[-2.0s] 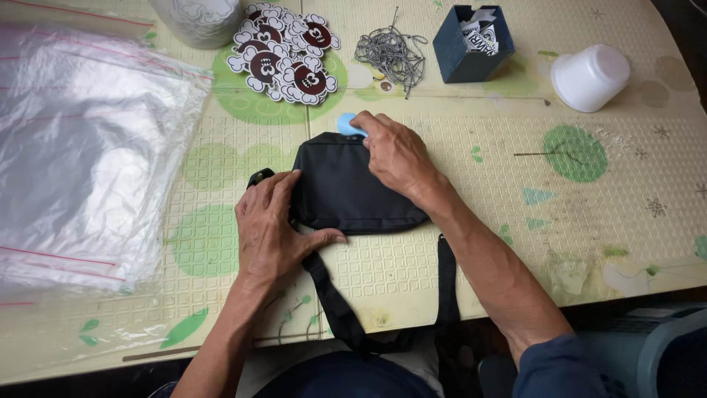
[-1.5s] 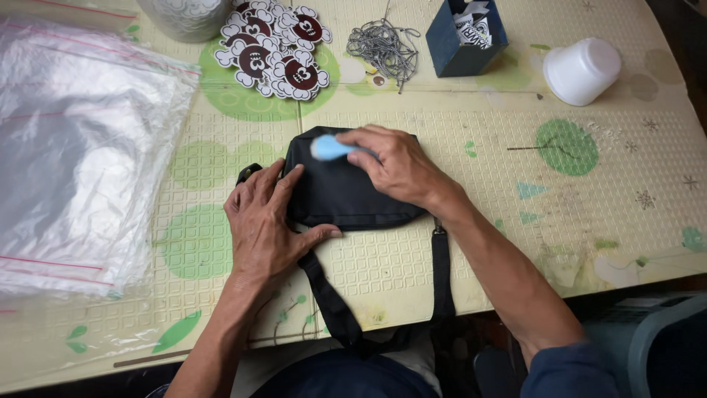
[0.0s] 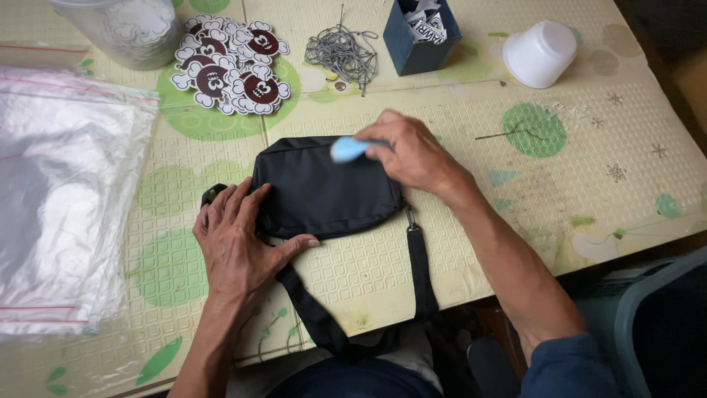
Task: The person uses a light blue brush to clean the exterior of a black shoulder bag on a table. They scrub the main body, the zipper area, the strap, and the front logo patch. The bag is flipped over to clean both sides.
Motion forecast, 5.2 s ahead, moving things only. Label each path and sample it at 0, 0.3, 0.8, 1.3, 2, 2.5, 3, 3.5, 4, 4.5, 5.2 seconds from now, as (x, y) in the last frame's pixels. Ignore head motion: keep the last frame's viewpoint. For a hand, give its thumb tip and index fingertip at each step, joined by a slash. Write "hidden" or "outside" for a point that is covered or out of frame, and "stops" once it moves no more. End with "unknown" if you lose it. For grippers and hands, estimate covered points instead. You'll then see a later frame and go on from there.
light blue brush: (353, 148) (361, 216) (392, 133) (391, 182) (371, 215) (271, 166) (409, 126) (266, 198) (300, 220) (326, 174) (308, 159)
left hand: (316, 241)/(268, 184) (316, 241)/(268, 185) (316, 241)/(267, 185) (316, 240)/(266, 185) (313, 247)/(263, 189) (311, 245)/(251, 201) (311, 243)/(253, 202) (307, 245)/(235, 193) (309, 248)/(235, 185) (273, 167)/(254, 160) (340, 206)/(297, 184)
right hand: (368, 151)/(356, 144) (377, 207)/(359, 207) (406, 137)/(393, 127) (407, 179)/(391, 174) (387, 218)/(372, 211) (286, 173)/(267, 156) (425, 145)/(413, 129) (284, 203)/(264, 189) (321, 217)/(299, 209) (342, 179)/(327, 166) (328, 165)/(310, 157)

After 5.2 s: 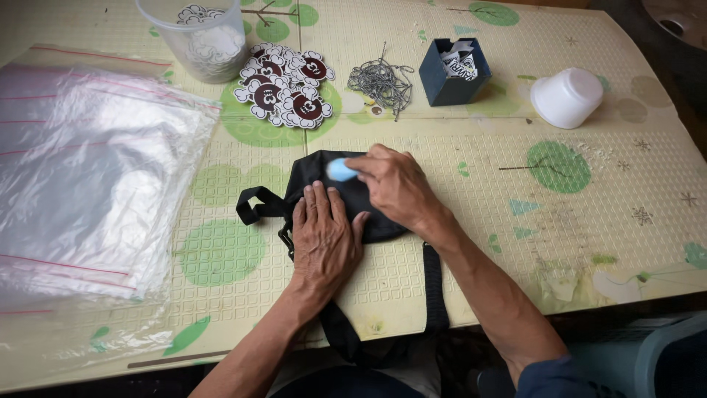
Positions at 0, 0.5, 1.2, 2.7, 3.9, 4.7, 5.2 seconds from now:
light blue brush: (344, 169) (320, 139) (411, 144) (429, 210) (425, 240) (395, 227) (362, 236)
left hand: (367, 214)/(332, 190) (364, 212)/(331, 190) (380, 219)/(333, 182) (407, 162)/(390, 157) (384, 243)/(381, 200) (362, 185)/(355, 194) (360, 181)/(353, 193)
right hand: (360, 177)/(346, 168) (335, 138)/(323, 141) (427, 146)/(413, 141) (453, 220)/(431, 208) (436, 260)/(430, 237) (407, 247)/(401, 227) (380, 261)/(371, 235)

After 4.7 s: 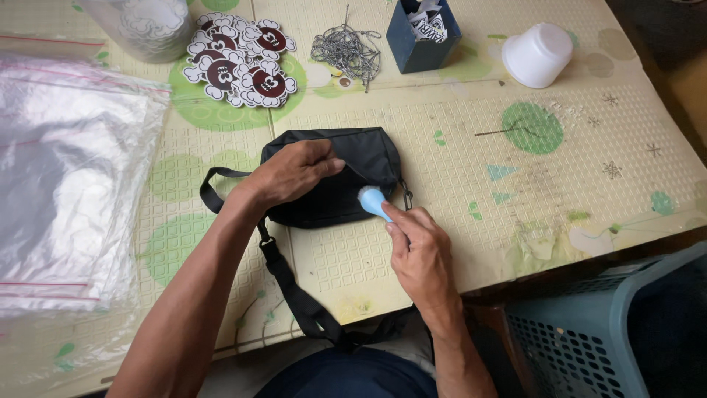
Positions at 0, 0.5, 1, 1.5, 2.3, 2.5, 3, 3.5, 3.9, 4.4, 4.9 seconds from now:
light blue brush: (376, 205) (343, 217) (333, 208) (351, 238) (289, 227) (337, 222) (438, 192) (380, 201) (364, 198) (322, 210) (265, 185)
black shoulder bag: (331, 182) (333, 181) (335, 179) (340, 180) (339, 180) (342, 177) (344, 168) (332, 173) (329, 178) (335, 176) (339, 172)
left hand: (337, 163)/(331, 174) (335, 159)/(329, 172) (340, 162)/(313, 171) (340, 168)/(317, 176) (339, 169)/(313, 176) (338, 170)/(316, 181) (346, 177)/(333, 188) (337, 221)/(323, 209) (251, 187)/(261, 184) (295, 187)/(289, 159) (293, 175)/(292, 153)
right hand: (390, 223)/(382, 204) (364, 242)/(352, 215) (347, 235)/(340, 207) (373, 255)/(360, 233) (300, 255)/(291, 225) (354, 248)/(348, 221) (446, 221)/(446, 195) (399, 227)/(386, 203) (382, 226)/(369, 201) (343, 234)/(332, 205) (276, 199)/(274, 202)

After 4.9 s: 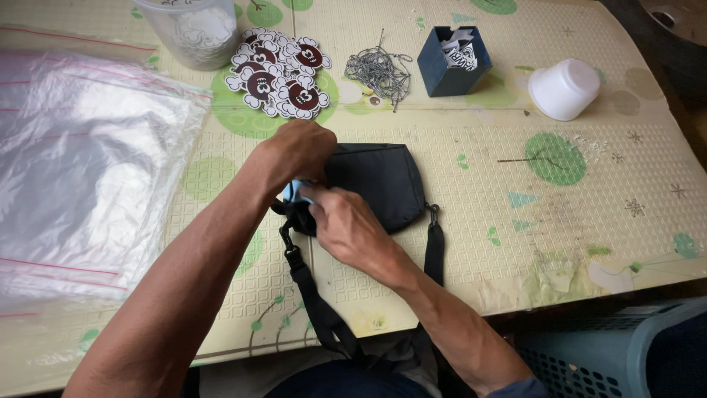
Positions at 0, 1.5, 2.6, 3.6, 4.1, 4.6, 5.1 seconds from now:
light blue brush: (296, 192) (307, 255) (372, 207) (339, 222) (332, 221) (285, 234) (298, 236)
left hand: (318, 184)/(319, 163) (324, 190)/(324, 162) (302, 202)/(333, 183) (308, 203)/(303, 196) (271, 233)/(314, 203) (263, 219)/(306, 203) (275, 221)/(283, 192)
right hand: (306, 206)/(303, 209) (328, 250)/(313, 246) (384, 238)/(372, 211) (351, 254)/(354, 224) (347, 251)/(347, 221) (305, 257)/(286, 235) (316, 260)/(309, 231)

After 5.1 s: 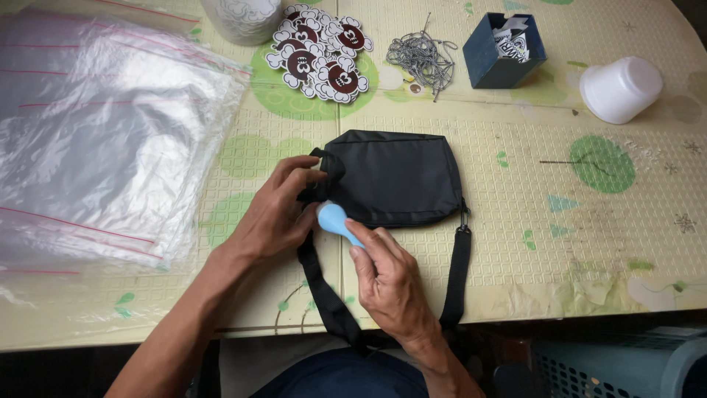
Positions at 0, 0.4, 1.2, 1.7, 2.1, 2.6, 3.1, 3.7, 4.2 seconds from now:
light blue brush: (337, 222) (344, 215) (352, 234) (352, 235) (350, 231) (341, 223) (335, 254) (340, 242) (357, 227)
black shoulder bag: (392, 178) (393, 177) (408, 188) (411, 186) (411, 185) (411, 183) (410, 182) (409, 185) (407, 186)
left hand: (312, 205)/(323, 176) (314, 214)/(323, 193) (333, 221)/(343, 215) (335, 217)/(342, 207) (331, 219)/(340, 206) (330, 227)/(339, 203) (321, 239)/(329, 220) (327, 248)/(305, 215) (329, 250)/(305, 216)
right hand: (354, 248)/(349, 218) (361, 244)/(356, 213) (365, 271)/(366, 236) (366, 271)/(362, 235) (367, 265)/(360, 228) (359, 253)/(350, 220) (361, 275)/(344, 246) (360, 265)/(345, 239) (373, 258)/(364, 228)

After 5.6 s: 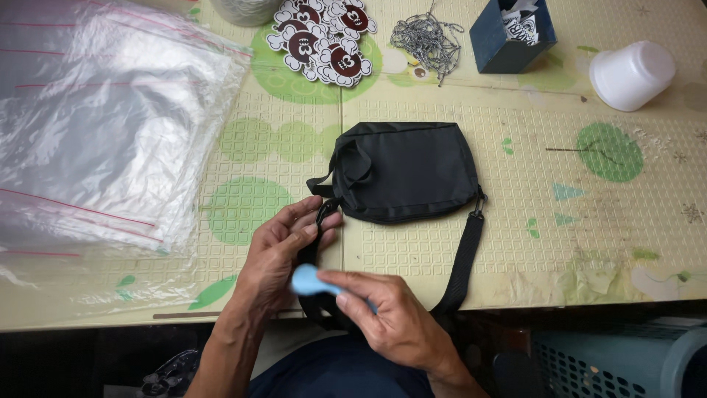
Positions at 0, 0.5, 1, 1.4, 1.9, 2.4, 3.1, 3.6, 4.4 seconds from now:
light blue brush: (315, 283) (357, 243) (398, 205) (391, 194) (389, 207) (392, 218) (378, 228) (384, 234) (377, 234)
black shoulder bag: (405, 171) (406, 172) (412, 171) (417, 173) (416, 171) (420, 174) (421, 169) (426, 171) (429, 176)
left hand: (318, 227)/(321, 202) (313, 212)/(325, 201) (363, 223)/(358, 213) (379, 226)/(346, 208) (376, 230)/(344, 208) (374, 232)/(349, 210) (379, 242)/(356, 207) (369, 239)/(362, 204) (375, 247)/(340, 228)
right hand: (338, 297)/(317, 274) (379, 273)/(368, 238) (410, 225)/(401, 197) (423, 218)/(395, 190) (427, 222)/(395, 209) (437, 252)/(400, 213) (425, 251)/(382, 223) (433, 253)/(389, 232) (405, 250)/(385, 230)

